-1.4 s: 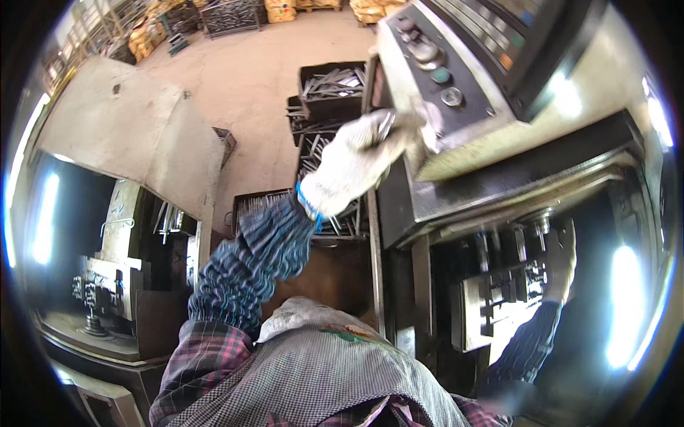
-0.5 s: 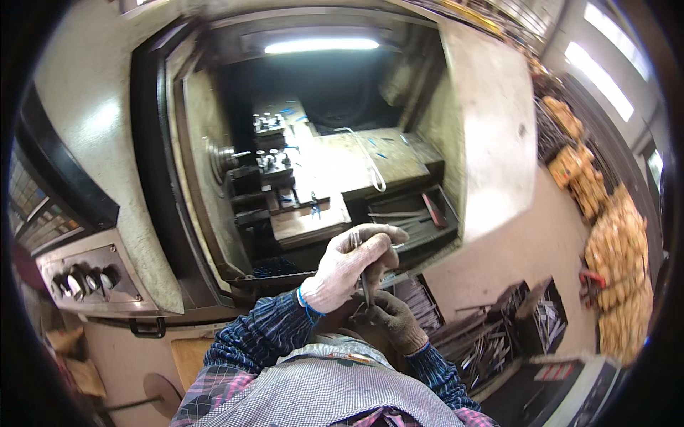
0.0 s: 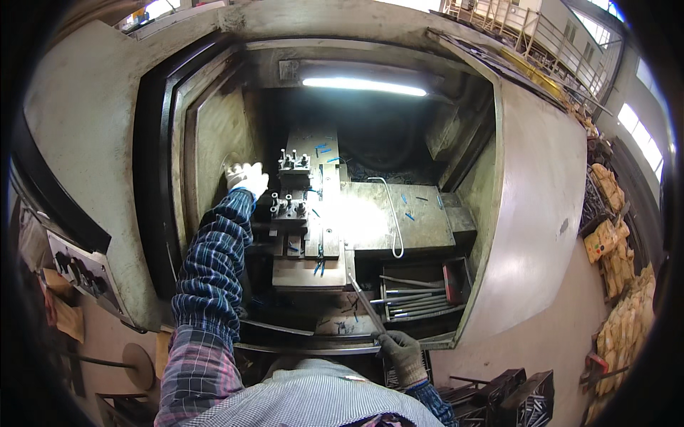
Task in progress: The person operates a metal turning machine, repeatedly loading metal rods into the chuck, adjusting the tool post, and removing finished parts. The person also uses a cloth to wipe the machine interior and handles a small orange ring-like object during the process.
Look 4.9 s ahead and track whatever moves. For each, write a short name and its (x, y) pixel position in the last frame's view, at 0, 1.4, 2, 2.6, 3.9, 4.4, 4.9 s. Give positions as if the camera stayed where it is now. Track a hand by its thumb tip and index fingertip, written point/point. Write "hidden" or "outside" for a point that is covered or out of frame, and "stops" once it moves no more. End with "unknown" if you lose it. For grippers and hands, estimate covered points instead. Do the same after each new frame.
steel rod with machined end: (369, 310) (297, 188) (284, 188) (271, 191) (258, 187) (265, 192) hidden
steel rod with machined end: (252, 179) hidden hidden hidden (331, 212) (331, 212) hidden
left hand: (266, 179)/(259, 170) (117, 301)/(94, 277) (88, 304)/(77, 294) (90, 305)/(80, 297) (100, 299)/(87, 280) (155, 325)/(137, 294) (428, 395)/(448, 362)
right hand: (380, 338)/(377, 337) (322, 211)/(324, 212) (309, 191)/(315, 190) (284, 197)/(288, 193) (258, 193)/(273, 168) (305, 301)/(322, 267) outside/(409, 425)

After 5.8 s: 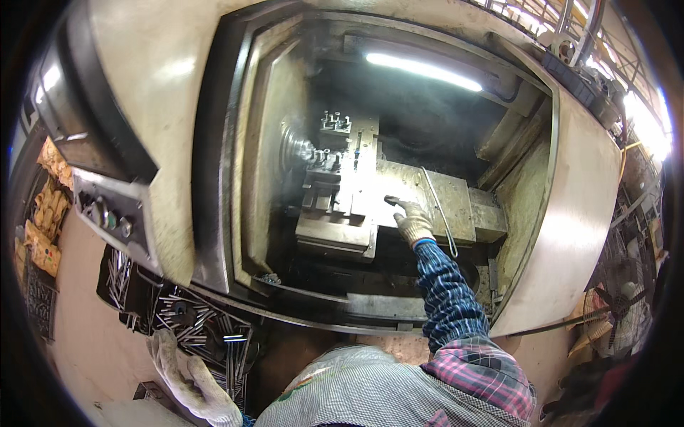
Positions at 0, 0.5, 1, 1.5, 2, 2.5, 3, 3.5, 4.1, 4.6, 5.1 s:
small orange ring: hidden hidden (302, 254) (285, 257) (295, 257) (322, 248) hidden hidden hidden hidden hidden
left hand: (187, 358)/(160, 340) (209, 308)/(188, 284) (316, 263)/(290, 234) (274, 260)/(273, 244) (271, 241)/(276, 233) (296, 257)/(297, 233) (276, 260)/(277, 243) (236, 278)/(237, 261) (232, 328)/(233, 325) (195, 341)/(192, 342) (216, 335)/(209, 313)
right hand: (394, 215)/(399, 204) (384, 193)/(380, 191) (319, 259)/(308, 237) (292, 263)/(289, 227) (320, 252)/(312, 237) (343, 254)/(336, 234) (550, 103)/(555, 89) (570, 91)/(577, 78) (373, 217)/(369, 174) (370, 262)/(351, 232) (355, 290)/(358, 264)

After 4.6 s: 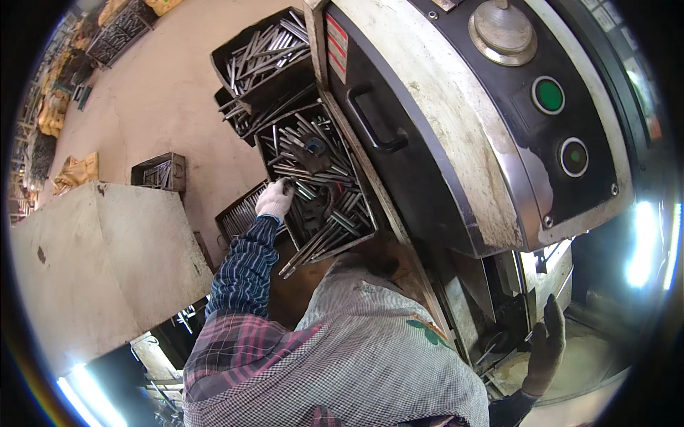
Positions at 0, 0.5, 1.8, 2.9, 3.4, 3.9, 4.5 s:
dark steel rod: hidden hidden hidden hidden (308, 197) (424, 276) (528, 325)
left hand: (294, 190)/(286, 184) (325, 206)/(339, 180) (281, 192)/(281, 192) (319, 198)/(323, 200) (314, 192)/(311, 191) (434, 296)/(443, 281) (528, 353)/(537, 343)
right hand: (539, 331)/(553, 300) (521, 341)/(532, 321) (510, 330)/(518, 308) (504, 346)/(511, 328) (503, 337)/(510, 319) (515, 327)/(522, 309) (496, 342)/(505, 328)

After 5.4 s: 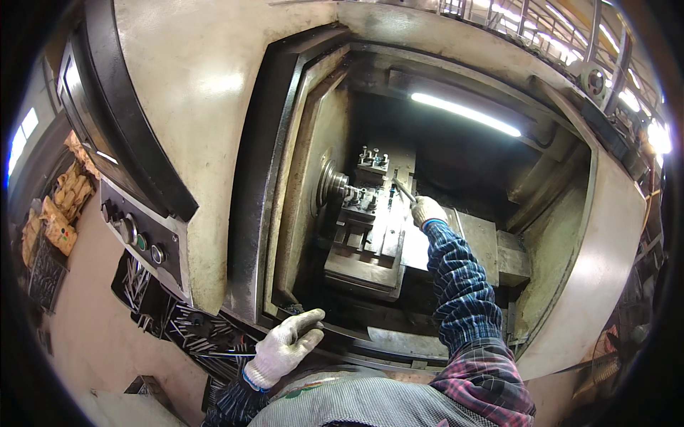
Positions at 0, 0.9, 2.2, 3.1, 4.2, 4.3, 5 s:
steel rod with machined end: (352, 189) (352, 189) (350, 184) (334, 256) (128, 274) (127, 279) (168, 246)
dark steel rod: (406, 193) (403, 296) (427, 315) (409, 207) (370, 192) (345, 188) (351, 186)
left hand: (321, 335)/(320, 314) (358, 329)/(362, 309) (351, 190)/(345, 187) (364, 258)/(361, 221) (142, 253)/(133, 241) (139, 260)/(129, 246) (165, 249)/(153, 237)
right hand: (414, 204)/(415, 206) (413, 315)/(414, 307) (433, 339)/(428, 333) (423, 226)/(421, 224) (390, 200)/(392, 198) (351, 193)/(351, 192) (351, 187)/(352, 158)

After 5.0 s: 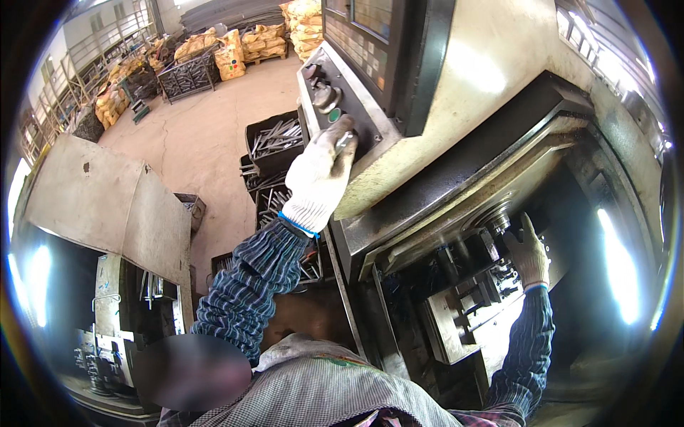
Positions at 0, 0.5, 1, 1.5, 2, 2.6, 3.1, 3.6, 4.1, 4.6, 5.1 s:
steel rod with machined end: hidden hidden hidden hidden (68, 359) (97, 380) (113, 390) (106, 332) (81, 349) stops
steel rod with machined end: (344, 141) (427, 288) (270, 274) (190, 250) (171, 229) (130, 321) (119, 303) (132, 288) (115, 325) (119, 358) (118, 354)
left hand: (347, 141)/(344, 123) (331, 318)/(341, 264) (169, 338)/(162, 306) (124, 294)/(124, 278) (91, 280)/(95, 277) (101, 382)/(102, 388) (110, 373)/(112, 375) (99, 324)/(95, 318) unknown
right hand: (508, 236)/(527, 215) (280, 295)/(280, 257) (181, 307)/(175, 280) (129, 294)/(124, 284) (124, 305)/(120, 305) (107, 318)/(108, 312) (100, 305)/(104, 302) (108, 296)/(108, 294) (99, 321)/(97, 317) (97, 347)/(96, 347) (101, 347)/(101, 341)

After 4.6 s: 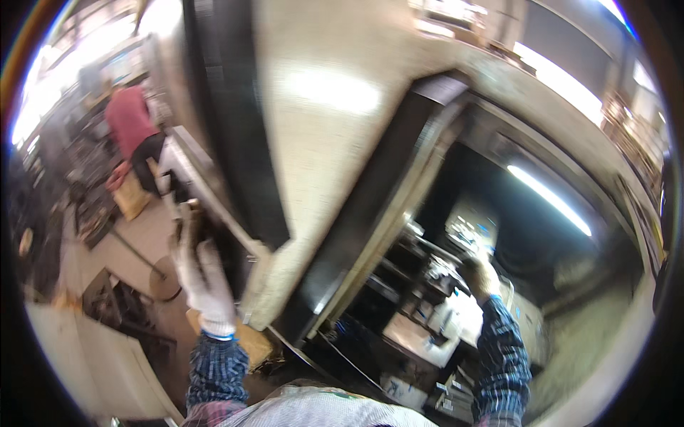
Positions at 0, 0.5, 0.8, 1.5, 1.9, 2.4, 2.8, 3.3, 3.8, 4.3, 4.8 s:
steel rod with machined end: (466, 282) (466, 282) (466, 282) (466, 282) (466, 282) (464, 312) (434, 387) outside outside outside outside
steel rod with machined end: (469, 287) (469, 287) (469, 287) (469, 287) (469, 287) (451, 318) (422, 388) outside outside outside outside
steel rod with machined end: (440, 252) (445, 251) (429, 242) (413, 237) (415, 240) (415, 240) (415, 240) hidden hidden hidden hidden
left hand: (203, 246)/(192, 220) (196, 257)/(183, 230) (203, 256)/(191, 232) (192, 275)/(187, 249) (189, 288)/(170, 243) (232, 227)/(227, 192) (321, 267)/(325, 243) (401, 361)/(420, 343) (405, 386)/(426, 377) (403, 423)/(426, 418) outside
right hand: (460, 269)/(462, 264) (458, 268)/(464, 270) (424, 249)/(431, 247) (410, 250)/(418, 235) (468, 275)/(476, 273) (445, 333)/(460, 326) (404, 408)/(423, 403) outside outside outside outside

